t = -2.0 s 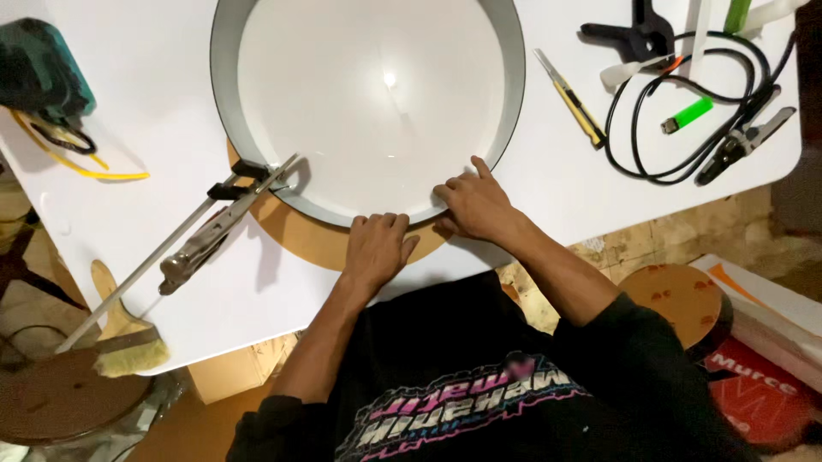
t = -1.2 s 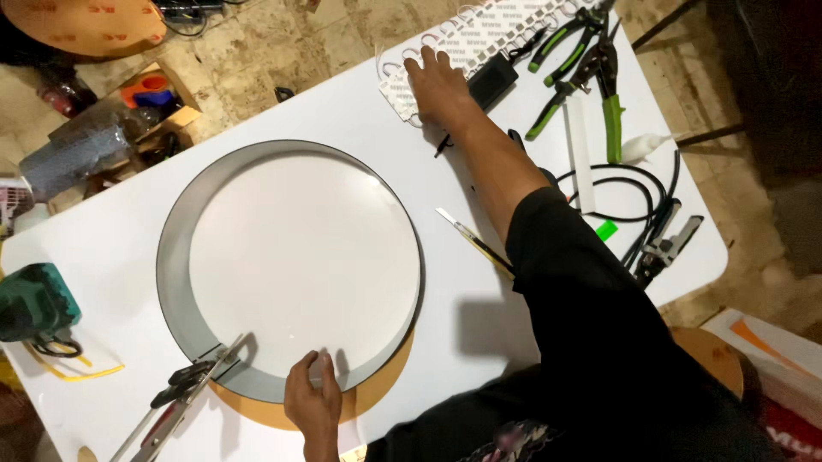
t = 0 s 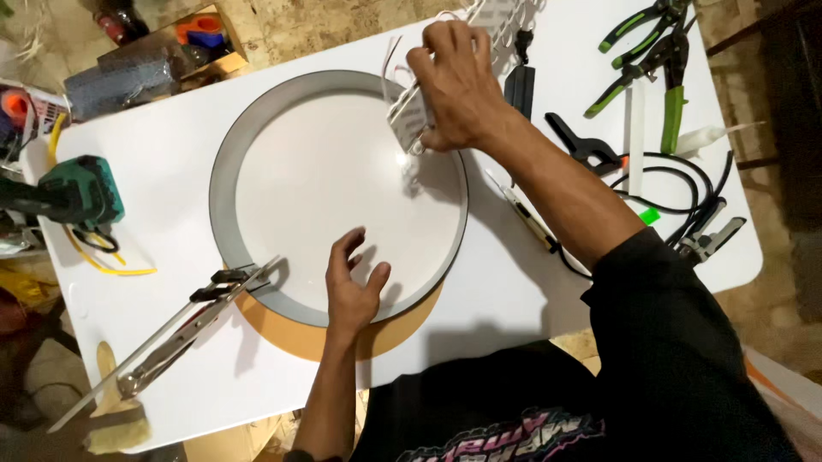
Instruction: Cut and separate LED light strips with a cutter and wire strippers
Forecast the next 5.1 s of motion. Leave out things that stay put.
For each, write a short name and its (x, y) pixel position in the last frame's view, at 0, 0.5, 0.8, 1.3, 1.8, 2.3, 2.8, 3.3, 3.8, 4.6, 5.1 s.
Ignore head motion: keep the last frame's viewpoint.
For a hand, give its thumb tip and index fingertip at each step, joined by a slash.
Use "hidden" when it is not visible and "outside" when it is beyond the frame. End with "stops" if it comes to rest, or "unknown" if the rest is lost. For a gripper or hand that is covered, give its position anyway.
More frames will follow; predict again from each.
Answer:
white LED module strip: (465, 58) (378, 199) (351, 271) (368, 263) (358, 263) (375, 269) (393, 270) (396, 278) (380, 298) (379, 309) (382, 298)
left hand: (385, 264)/(360, 231) (307, 282)/(300, 257) (253, 317)/(267, 291) (233, 328)/(255, 301) (298, 327)/(318, 318) (293, 334)/(280, 321) (419, 312)/(386, 230) (411, 320)/(380, 240) (403, 336)/(349, 256) (409, 343)/(353, 262) (414, 336)/(354, 259)
right hand: (431, 131)/(423, 62) (351, 298)/(295, 246) (389, 289)/(384, 189) (475, 200)/(482, 186) (431, 258)/(437, 248) (471, 230)/(468, 225) (515, 227)/(507, 221) (483, 266)/(484, 234) (472, 277)/(483, 268) (447, 292)/(489, 245) (432, 290)/(476, 247)

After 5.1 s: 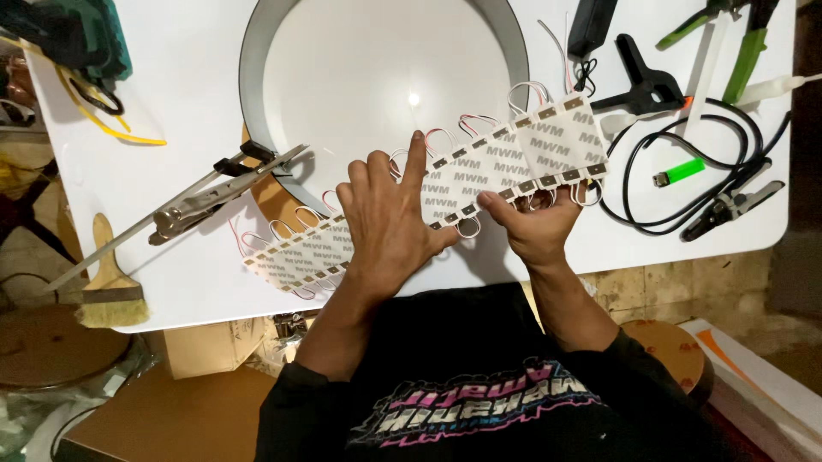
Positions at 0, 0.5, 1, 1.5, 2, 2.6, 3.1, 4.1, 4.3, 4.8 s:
white LED module strip: (430, 193) (401, 217) (407, 206) (408, 166) (400, 179) (388, 191) (386, 197) (378, 197) (372, 195) (370, 193)
left hand: (463, 233)/(416, 136) (455, 206)/(421, 133) (481, 194)/(445, 105) (439, 264)/(424, 254) (423, 207)/(407, 182) (417, 218)/(392, 184) (422, 214)/(397, 184) (400, 219)/(387, 197) (394, 216)/(382, 194) (388, 205)/(382, 184)
right hand: (479, 196)/(534, 157) (453, 218)/(448, 207) (499, 183)/(475, 181) (519, 158)/(501, 157) (510, 184)/(507, 163) (486, 188)/(528, 134) (414, 242)/(431, 185) (431, 227)/(468, 163) (437, 226)/(475, 158) (461, 214)/(507, 143)

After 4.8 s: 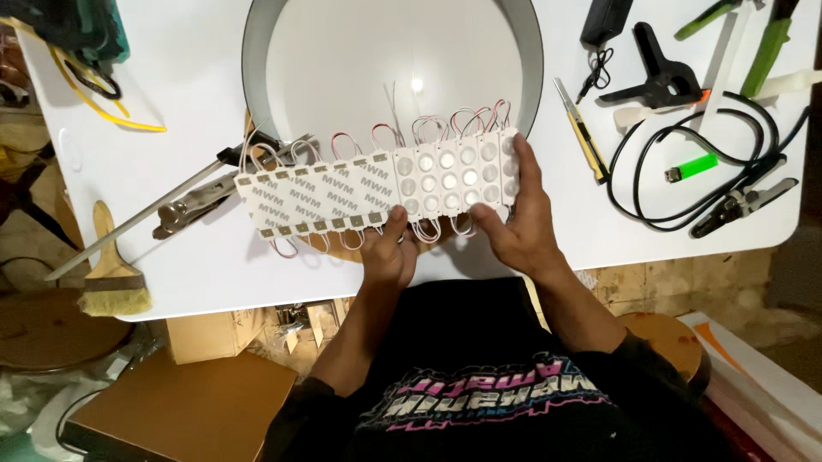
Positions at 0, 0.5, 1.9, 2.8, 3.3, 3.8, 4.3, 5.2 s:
white LED module strip: (381, 186) (429, 110) (424, 112) (409, 116) stops
yellow utility knife: (583, 133) (583, 133) (582, 115) (434, 105) (408, 116) stops
left hand: (399, 198)/(393, 177) (459, 199)/(449, 180) (440, 154)/(419, 103) (428, 154)/(412, 113) (408, 134)/(406, 106) (397, 136)/(405, 103) stops
right hand: (475, 210)/(525, 137) (504, 108)/(536, 61) (575, 126)/(584, 102) (433, 121)/(443, 130) (419, 129)/(428, 135) (420, 136)/(429, 135) (415, 138)/(426, 135) (420, 143)/(429, 137)

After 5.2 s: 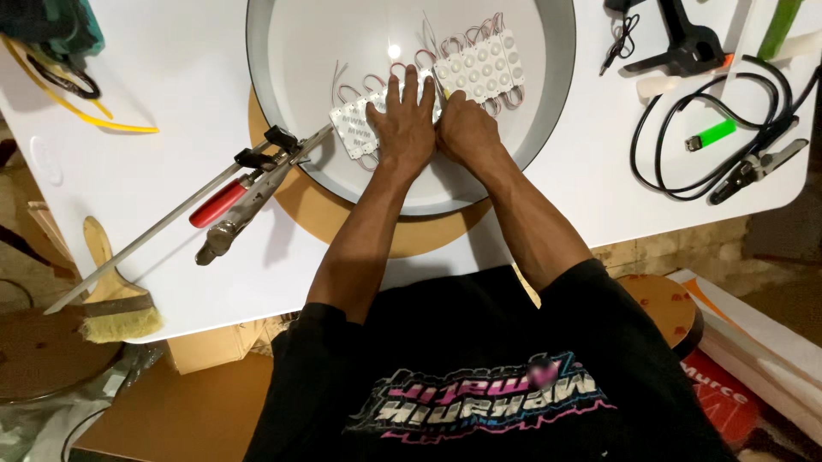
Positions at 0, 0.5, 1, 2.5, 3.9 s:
yellow utility knife: (446, 98) (446, 97) (448, 95) (466, 120) (556, 33)
left hand: (422, 115)/(427, 78) (421, 115)/(429, 75) (424, 115)/(427, 75) (444, 125)/(428, 76) (461, 94)/(428, 70)
right hand: (447, 123)/(454, 116) (445, 123)/(453, 115) (446, 123)/(454, 114) (468, 142)/(466, 139) (513, 76)/(520, 22)

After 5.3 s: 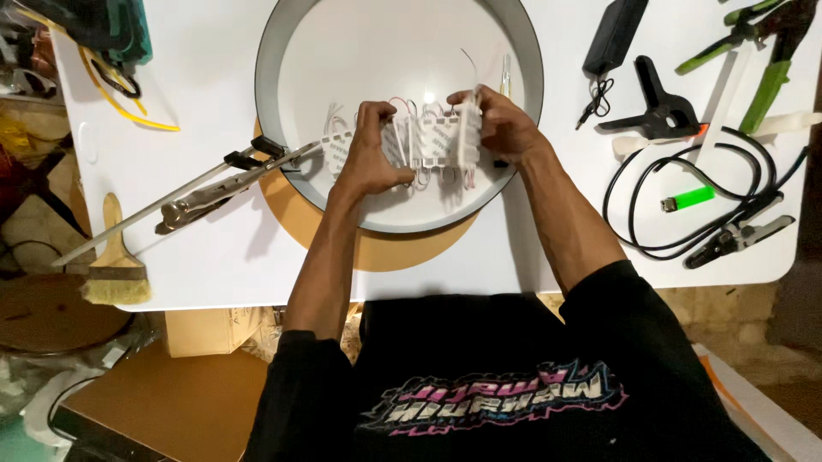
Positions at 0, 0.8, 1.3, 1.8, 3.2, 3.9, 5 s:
white LED module strip: (411, 139) (432, 151) (435, 162) (449, 159) (404, 151) (425, 166) (358, 171)
black and gray wire stripper: (736, 236) (736, 236) (736, 236) (736, 236) (744, 235) (680, 223) (419, 172)
left hand: (408, 171)/(395, 115) (398, 142)/(383, 129) (395, 130)/(386, 118) (389, 129)/(400, 139) (329, 151)/(328, 146) (331, 154)/(345, 150) (391, 222)/(386, 232)
right hand: (486, 121)/(473, 110) (463, 112)/(466, 112) (400, 149)/(415, 123) (399, 138)/(417, 109) (724, 229)/(741, 235) (653, 227)/(659, 230) (411, 180)/(429, 158)

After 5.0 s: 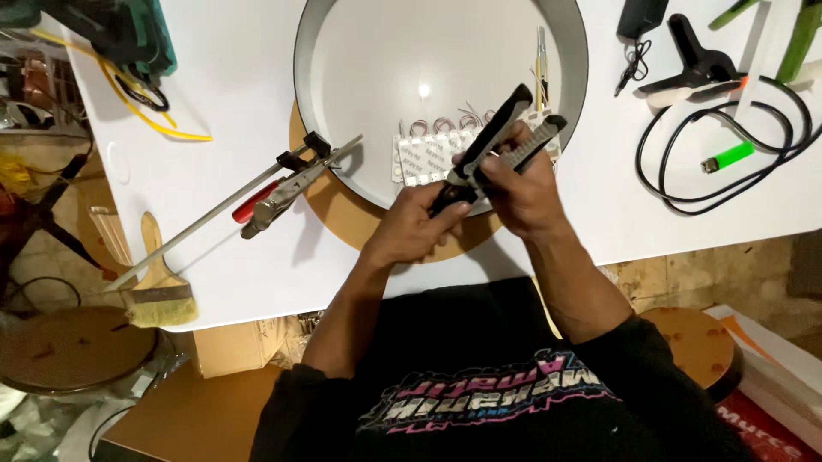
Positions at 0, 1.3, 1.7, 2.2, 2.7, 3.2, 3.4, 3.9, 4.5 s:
white LED module strip: (456, 157) (456, 157) (461, 156) (475, 151) (482, 147) (481, 148) (480, 148) (478, 145) (473, 159)
black and gray wire stripper: (495, 154) (449, 161) (496, 130) (476, 141) (471, 141) (482, 143) (481, 153) (491, 158) (491, 157)
left hand: (468, 209)/(462, 220) (456, 166)/(459, 151) (424, 160)/(392, 143) (441, 166)/(404, 144) (438, 154)/(418, 152) (434, 156)/(422, 147) (432, 151)/(423, 148) (434, 170)/(404, 144) (455, 178)/(440, 153)
right hand: (483, 163)/(496, 140) (458, 212)/(463, 206) (493, 211)/(482, 161) (472, 187)/(470, 160) (470, 176)/(471, 165) (501, 195)/(482, 172) (509, 194)/(492, 176) (532, 190)/(508, 183) (550, 196)/(503, 182)

